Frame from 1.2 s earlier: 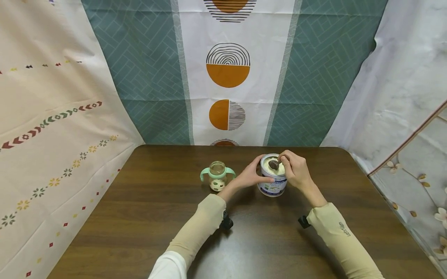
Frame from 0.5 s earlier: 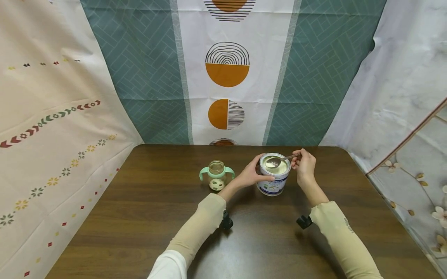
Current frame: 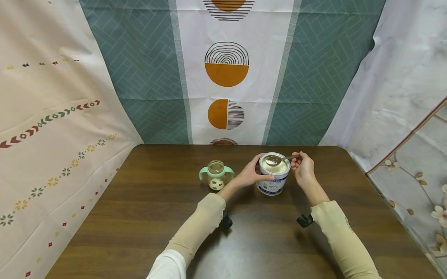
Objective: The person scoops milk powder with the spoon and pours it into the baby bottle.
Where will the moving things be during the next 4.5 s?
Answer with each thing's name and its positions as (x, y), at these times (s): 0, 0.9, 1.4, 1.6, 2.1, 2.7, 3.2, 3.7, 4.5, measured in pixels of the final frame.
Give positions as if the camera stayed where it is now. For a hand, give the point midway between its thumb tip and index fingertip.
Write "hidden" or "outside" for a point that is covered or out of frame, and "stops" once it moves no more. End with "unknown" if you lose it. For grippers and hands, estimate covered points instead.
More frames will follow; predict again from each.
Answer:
metal spoon: (283, 159) (284, 152) (280, 152) (279, 151) (273, 150) (268, 149) (263, 149) (258, 150) (248, 150)
left hand: (268, 165) (267, 165) (263, 163) (260, 162) (256, 159) (252, 158) (248, 156) (243, 155) (236, 155)
right hand: (296, 153) (297, 146) (294, 146) (292, 144) (287, 142) (281, 142) (275, 142) (271, 143) (260, 143)

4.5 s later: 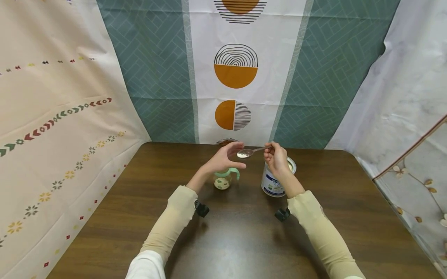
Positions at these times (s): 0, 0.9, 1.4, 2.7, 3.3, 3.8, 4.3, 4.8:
metal spoon: (255, 150) (245, 154) (240, 156) (232, 158) (227, 163) (229, 162) (233, 158) (237, 156)
left hand: (242, 155) (233, 157) (228, 161) (227, 169) (228, 169) (228, 168) (229, 165) (228, 158)
right hand: (267, 144) (257, 147) (252, 149) (236, 152) (231, 166) (236, 160) (241, 154) (250, 148)

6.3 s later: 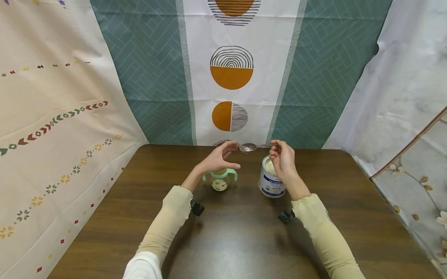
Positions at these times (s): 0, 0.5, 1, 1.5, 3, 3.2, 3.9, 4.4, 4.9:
metal spoon: (258, 146) (266, 147) (272, 148) (277, 150) (286, 153) (285, 153) (286, 157) (283, 159) (279, 161)
left hand: (236, 154) (241, 156) (245, 158) (248, 160) (259, 163) (260, 163) (264, 165) (268, 166) (271, 166)
right hand: (273, 141) (280, 143) (287, 143) (291, 144) (300, 147) (301, 147) (296, 149) (286, 154) (281, 158)

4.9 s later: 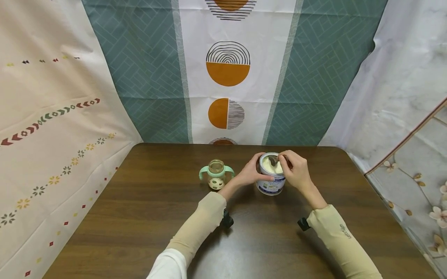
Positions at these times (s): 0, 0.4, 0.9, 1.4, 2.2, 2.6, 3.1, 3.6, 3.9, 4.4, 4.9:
metal spoon: (277, 160) (275, 160) (281, 159) (284, 161) (285, 159) (285, 157) (283, 155) (282, 156) (280, 153) (276, 152) (273, 151)
left hand: (268, 165) (268, 165) (268, 166) (268, 166) (268, 166) (267, 165) (267, 165) (264, 164) (262, 163) (259, 161) (257, 159)
right hand: (278, 157) (281, 154) (295, 153) (298, 156) (299, 156) (298, 154) (296, 151) (295, 150) (294, 148) (290, 146) (287, 145)

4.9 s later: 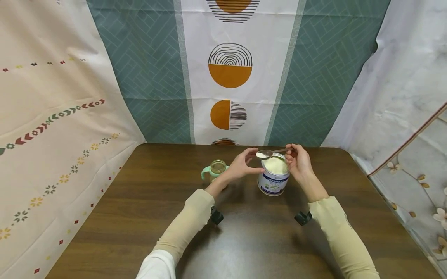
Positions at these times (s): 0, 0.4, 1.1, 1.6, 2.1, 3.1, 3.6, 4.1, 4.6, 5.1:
metal spoon: (275, 152) (272, 150) (264, 148) (260, 149) (255, 150) (247, 152) (242, 152) (238, 154) (234, 155) (230, 158)
left hand: (259, 159) (257, 157) (248, 155) (244, 156) (241, 155) (233, 157) (229, 156) (223, 157) (222, 161) (223, 164)
right hand: (288, 145) (285, 143) (277, 143) (273, 143) (268, 144) (259, 146) (254, 146) (250, 147) (246, 149) (241, 150)

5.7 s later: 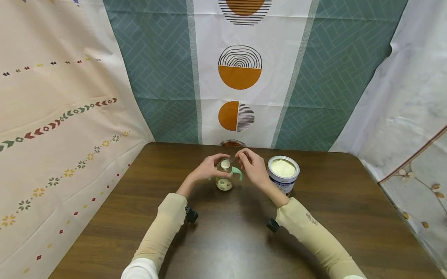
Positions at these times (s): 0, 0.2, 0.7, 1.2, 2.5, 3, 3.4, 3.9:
metal spoon: (232, 160) (229, 163) (226, 166) (228, 165) (241, 155) (250, 153) (271, 149) (279, 151)
right hand: (235, 155) (231, 160) (229, 176) (232, 169) (254, 151) (266, 149) (287, 147) (295, 148)

